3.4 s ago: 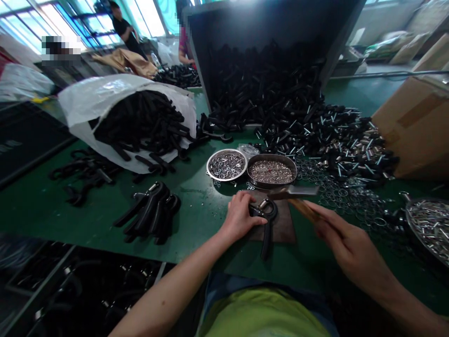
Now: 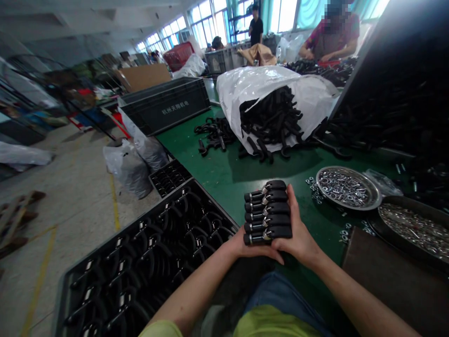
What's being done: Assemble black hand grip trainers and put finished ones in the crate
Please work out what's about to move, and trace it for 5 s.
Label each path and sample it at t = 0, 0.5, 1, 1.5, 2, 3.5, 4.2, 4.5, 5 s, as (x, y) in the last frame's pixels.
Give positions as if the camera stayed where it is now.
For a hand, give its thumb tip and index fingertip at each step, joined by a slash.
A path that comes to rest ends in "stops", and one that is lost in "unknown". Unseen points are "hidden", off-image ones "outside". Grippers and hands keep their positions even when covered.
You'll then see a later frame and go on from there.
assembled black hand grip trainer: (268, 235) (276, 238) (282, 232) (163, 271) (152, 288) hidden hidden hidden hidden
bunch of black hand grip trainers: (267, 211) (275, 217) (279, 213) (167, 260) (157, 278) hidden hidden hidden hidden
left hand: (282, 264)/(287, 234) (287, 260)/(294, 234) (287, 250)/(291, 221) (160, 270)/(168, 261) (152, 263)/(167, 271) (273, 187)/(271, 185) (377, 119)/(359, 113) (379, 135)/(368, 127) (380, 137)/(373, 128)
right hand: (267, 239)/(289, 189) (274, 245)/(297, 200) (274, 235)/(299, 200) (235, 257)/(237, 216) (243, 250)/(246, 216) (347, 274)/(327, 257) (401, 124)/(427, 117) (402, 129)/(416, 122) (387, 131)/(392, 128)

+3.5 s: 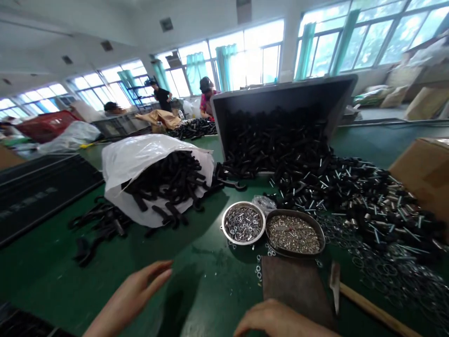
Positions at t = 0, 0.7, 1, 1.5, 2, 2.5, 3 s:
black slotted grip handle: hidden hidden hidden (250, 163) (247, 176) (242, 180) (336, 277)
left hand: (170, 275)/(173, 269) (245, 157)/(237, 153) (250, 168)/(245, 162) (251, 168)/(247, 162) (248, 181)/(247, 180) (241, 190)/(238, 176) (350, 280)/(340, 259)
right hand: outside (257, 157)/(265, 149) (258, 160)/(263, 153) (252, 164)/(255, 159) (262, 179)/(257, 175) (314, 174)/(309, 176) (364, 245)/(343, 246)

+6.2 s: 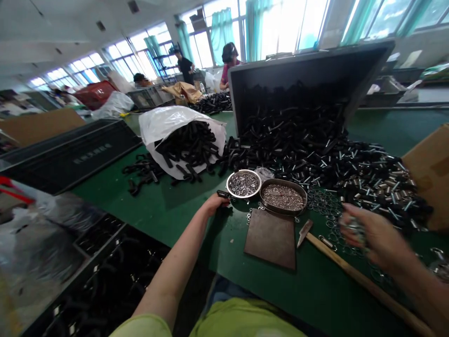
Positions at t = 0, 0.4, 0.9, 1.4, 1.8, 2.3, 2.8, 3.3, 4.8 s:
black slotted grip handle: (223, 197) (212, 208) (216, 216) (225, 220) (229, 208) (254, 220) (255, 227) (265, 242) (265, 238)
handful of metal washers: hidden (228, 211) (237, 214) stops
steel coil spring: hidden hidden hidden hidden hidden (313, 209) (278, 226) (281, 219) hidden
left hand: (232, 201)/(231, 196) (222, 210)/(224, 204) (220, 219)/(222, 216) (220, 221)/(228, 216) (242, 212)/(239, 209) (269, 223)/(266, 218) (270, 230)/(271, 227) (281, 239)/(279, 234) (270, 228)/(273, 225)

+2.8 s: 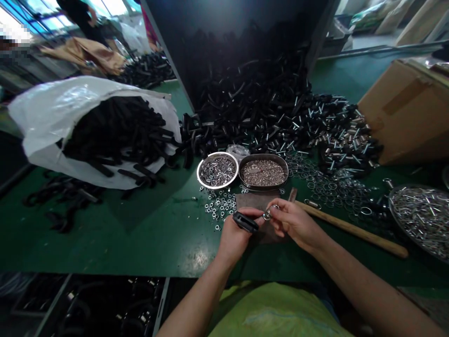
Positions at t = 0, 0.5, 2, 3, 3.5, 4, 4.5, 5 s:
black slotted grip handle: (246, 223) (261, 234) (258, 229) (239, 226) (243, 222) (246, 227) stops
steel coil spring: (270, 213) (272, 206) hidden (232, 201) (233, 203) (236, 209) stops
adjustment screw with black knob: hidden hidden hidden hidden (254, 213) (259, 223) (253, 226) (255, 229)
left hand: (263, 220)/(262, 215) (276, 226)/(272, 219) (262, 217)/(262, 209) (232, 207)/(236, 212) (239, 210)/(244, 212) (242, 216)/(245, 220) (239, 219)/(240, 223) (242, 220)/(244, 220)
right hand: (268, 209)/(269, 211) (266, 212)/(268, 207) (263, 217)/(253, 215) (285, 143)/(286, 140) (256, 213)/(256, 216) (257, 213)/(261, 234) (252, 229)/(249, 221) (256, 224)/(250, 219)

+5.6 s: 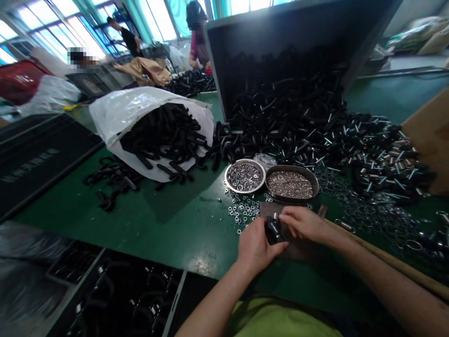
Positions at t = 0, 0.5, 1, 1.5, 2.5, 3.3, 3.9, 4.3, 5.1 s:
wooden-handled hammer: (368, 246) (368, 246) (368, 246) (368, 246) (368, 246) (368, 246) (368, 246) (382, 255) (339, 244)
black slotted grip handle: (272, 231) (279, 235) (279, 234) (279, 234) (281, 236) (268, 230) (280, 224) (282, 238) (281, 235)
steel coil spring: (276, 217) (288, 222) (287, 222) (286, 222) (288, 222) (268, 203) (284, 211) (292, 226) (291, 226)
left hand: (286, 244)/(270, 224) (285, 251)/(276, 223) (284, 248)/(276, 225) (284, 248)/(277, 220) (287, 250)/(281, 221) (252, 209)/(265, 218) (281, 225)/(281, 218) (288, 251)/(281, 225) (287, 252)/(278, 228)
right hand: (276, 214)/(280, 222) (248, 172)/(248, 174) (283, 216)/(277, 217) (277, 205)/(273, 206) (266, 160)/(263, 159) (282, 192)/(282, 193) (290, 222)/(287, 223) (319, 233)/(319, 229) (337, 250)/(319, 233)

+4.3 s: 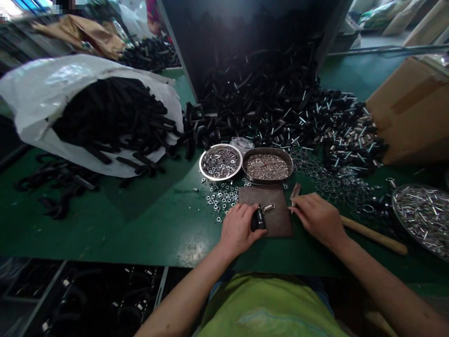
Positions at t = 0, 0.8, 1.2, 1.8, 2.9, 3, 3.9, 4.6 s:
wooden-handled hammer: (344, 222) (308, 218) (332, 223) (339, 219) stops
black slotted grip handle: (260, 219) (258, 217) (258, 215) (279, 221) (290, 236) (292, 235) (271, 237) (265, 235)
black hooked grip handle: hidden hidden hidden hidden (254, 224) (256, 225) (251, 233) (245, 228)
steel coil spring: (269, 207) (267, 207) (269, 211) (278, 192) (274, 212) (273, 214) (265, 219) (259, 207)
left hand: (265, 231)/(259, 208) (264, 232)/(256, 210) (265, 228)/(254, 209) (207, 188)/(212, 176) (286, 245)/(262, 214) (286, 245)/(264, 217) (270, 246)/(250, 208) (242, 191)/(241, 183)
right hand: (293, 210)/(293, 206) (306, 224)/(291, 211) (318, 218)/(314, 202) (272, 206)/(268, 201) (276, 226)/(271, 230) (277, 227)/(272, 230) (261, 225)/(265, 230) (253, 190)/(257, 192)

